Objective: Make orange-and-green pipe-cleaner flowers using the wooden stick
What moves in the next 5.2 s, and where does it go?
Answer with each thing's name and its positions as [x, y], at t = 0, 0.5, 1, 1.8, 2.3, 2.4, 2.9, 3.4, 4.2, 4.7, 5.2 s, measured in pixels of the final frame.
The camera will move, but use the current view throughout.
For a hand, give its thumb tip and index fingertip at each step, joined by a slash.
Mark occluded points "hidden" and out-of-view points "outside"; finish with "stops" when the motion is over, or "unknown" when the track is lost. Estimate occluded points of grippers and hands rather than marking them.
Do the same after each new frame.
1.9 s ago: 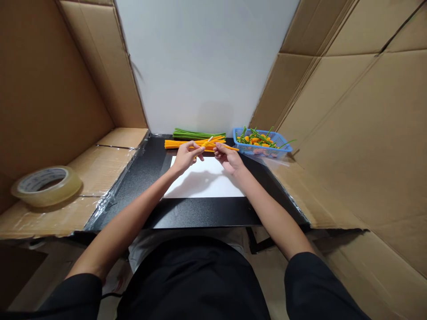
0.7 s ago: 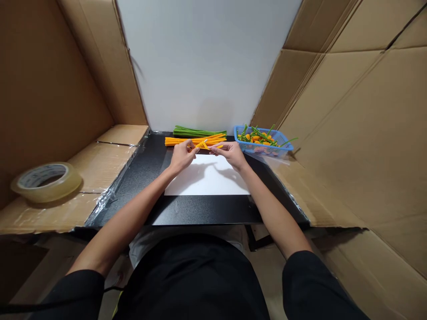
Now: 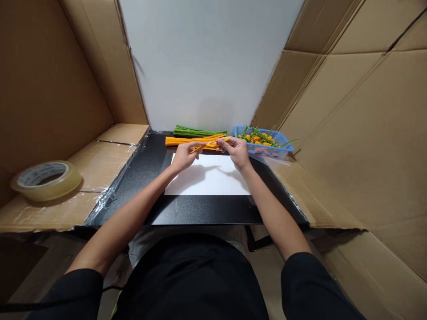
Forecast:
orange pipe cleaner: [208, 145] [208, 143] [214, 165] [211, 156] [207, 158] [208, 153] [207, 151] [208, 163] [208, 147] [208, 153] [204, 157]
wooden stick: [207, 144] [206, 141] [211, 169] [212, 156] [207, 158] [208, 153] [207, 151] [208, 163] [208, 147] [208, 153] [204, 157]
left hand: [202, 151]/[205, 145] [205, 148]/[207, 139] [206, 171]/[205, 171] [209, 160]/[204, 160] [198, 160]/[201, 159] [198, 155]/[199, 155] [203, 156]/[202, 156] [197, 164]/[201, 164] [205, 152]/[202, 153] [204, 156]/[202, 158] [203, 159]/[201, 165]
right hand: [219, 139]/[216, 143] [217, 147]/[217, 149] [213, 158]/[216, 157] [217, 156]/[217, 157] [214, 154]/[215, 155] [213, 152]/[214, 153] [213, 158]/[215, 158] [214, 160]/[213, 159] [213, 149]/[216, 144] [215, 156]/[212, 149] [214, 159]/[213, 154]

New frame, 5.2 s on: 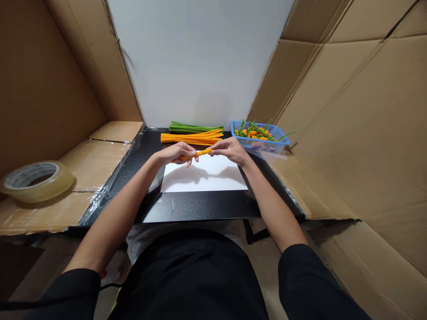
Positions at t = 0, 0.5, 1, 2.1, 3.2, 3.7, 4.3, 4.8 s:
left hand: [198, 155]/[197, 162] [198, 156]/[197, 163] [194, 158]/[192, 165] [188, 154]/[187, 154] [191, 150]/[190, 154] [187, 153]/[186, 153] stops

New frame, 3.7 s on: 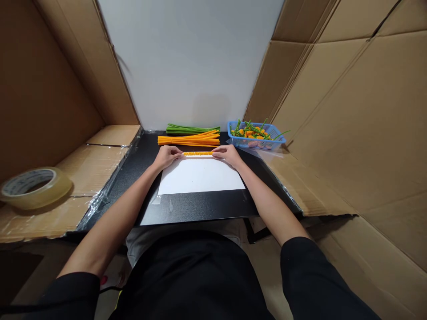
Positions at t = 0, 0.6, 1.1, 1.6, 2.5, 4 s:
right hand: [211, 154]/[212, 152] [210, 159]/[212, 155] [210, 155]/[213, 153] [210, 152]/[211, 149] [210, 154]/[212, 151] [216, 140]/[216, 144]

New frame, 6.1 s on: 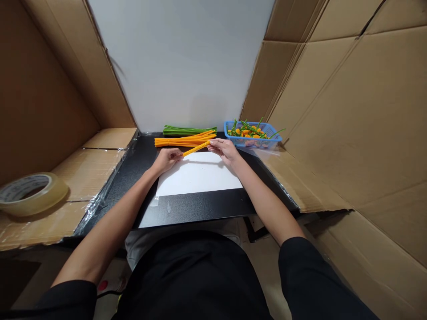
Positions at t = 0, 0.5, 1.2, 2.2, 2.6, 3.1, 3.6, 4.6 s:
orange pipe cleaner: [196, 148] [194, 149] [196, 155] [198, 159] [196, 161] [196, 162] [194, 161] [191, 159]
wooden stick: [196, 148] [194, 149] [196, 155] [198, 159] hidden hidden hidden hidden
left hand: [183, 157]/[183, 158] [179, 154]/[182, 156] [183, 158]/[185, 159] [190, 163]/[193, 163] [191, 164]/[194, 164] [190, 163]/[193, 165] [188, 162]/[196, 162] [188, 160]/[194, 159]
right hand: [208, 141]/[210, 141] [205, 147]/[207, 143] [207, 156]/[208, 152] [201, 163]/[202, 159] [197, 165]/[198, 162] [196, 165]/[196, 162] [197, 162]/[199, 157] [195, 160]/[198, 160]

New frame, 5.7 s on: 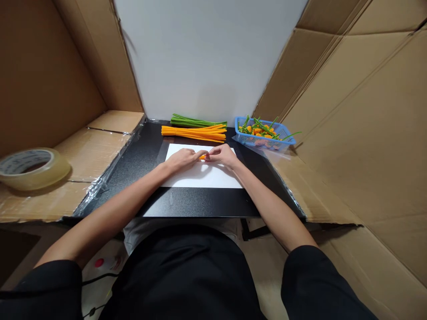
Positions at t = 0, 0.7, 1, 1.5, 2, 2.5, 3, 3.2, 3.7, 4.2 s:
orange pipe cleaner: [202, 157] [199, 154] [198, 152] [191, 154] [185, 148] [179, 143] [194, 148] stops
wooden stick: hidden hidden hidden [199, 151] [201, 151] [238, 138] [240, 143] [238, 143] hidden hidden
left hand: [195, 158]/[203, 154] [197, 162]/[205, 159] [194, 152]/[198, 149] [194, 155]/[197, 149] [197, 153]/[193, 155] [181, 146]/[180, 141] [198, 139]/[199, 139] [194, 121]/[196, 121] [199, 121]/[198, 122] [199, 120]/[200, 121]
right hand: [204, 158]/[206, 157] [201, 159]/[204, 160] [204, 153]/[204, 150] [200, 152]/[202, 154] [201, 149]/[206, 153] [246, 139]/[251, 144] [250, 149]/[253, 152] [247, 151]/[250, 153] [220, 120]/[219, 123] [212, 125]/[210, 125]

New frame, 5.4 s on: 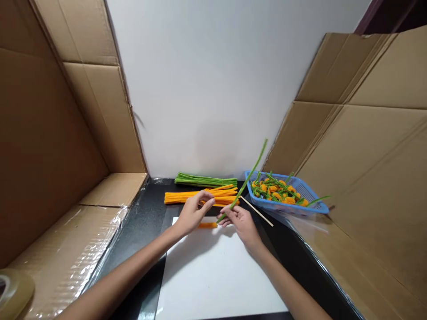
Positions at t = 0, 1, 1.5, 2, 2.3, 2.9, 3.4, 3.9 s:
orange pipe cleaner: [204, 226] [207, 232] [210, 237] [211, 240] [210, 237] stops
green pipe cleaner: [246, 182] [282, 225] [285, 245] [274, 238] [262, 221] [264, 233] [256, 230] [251, 230]
left hand: [216, 203]/[215, 203] [212, 236]/[208, 231] [214, 242]/[217, 236] [215, 241]/[216, 237] [213, 240]/[213, 234] stops
right hand: [222, 210]/[220, 215] [228, 227]/[229, 226] [223, 235]/[224, 234] [223, 235]/[223, 232] [226, 230]/[228, 232] [225, 232]/[226, 232] [222, 233]/[224, 235] [222, 233]/[224, 235]

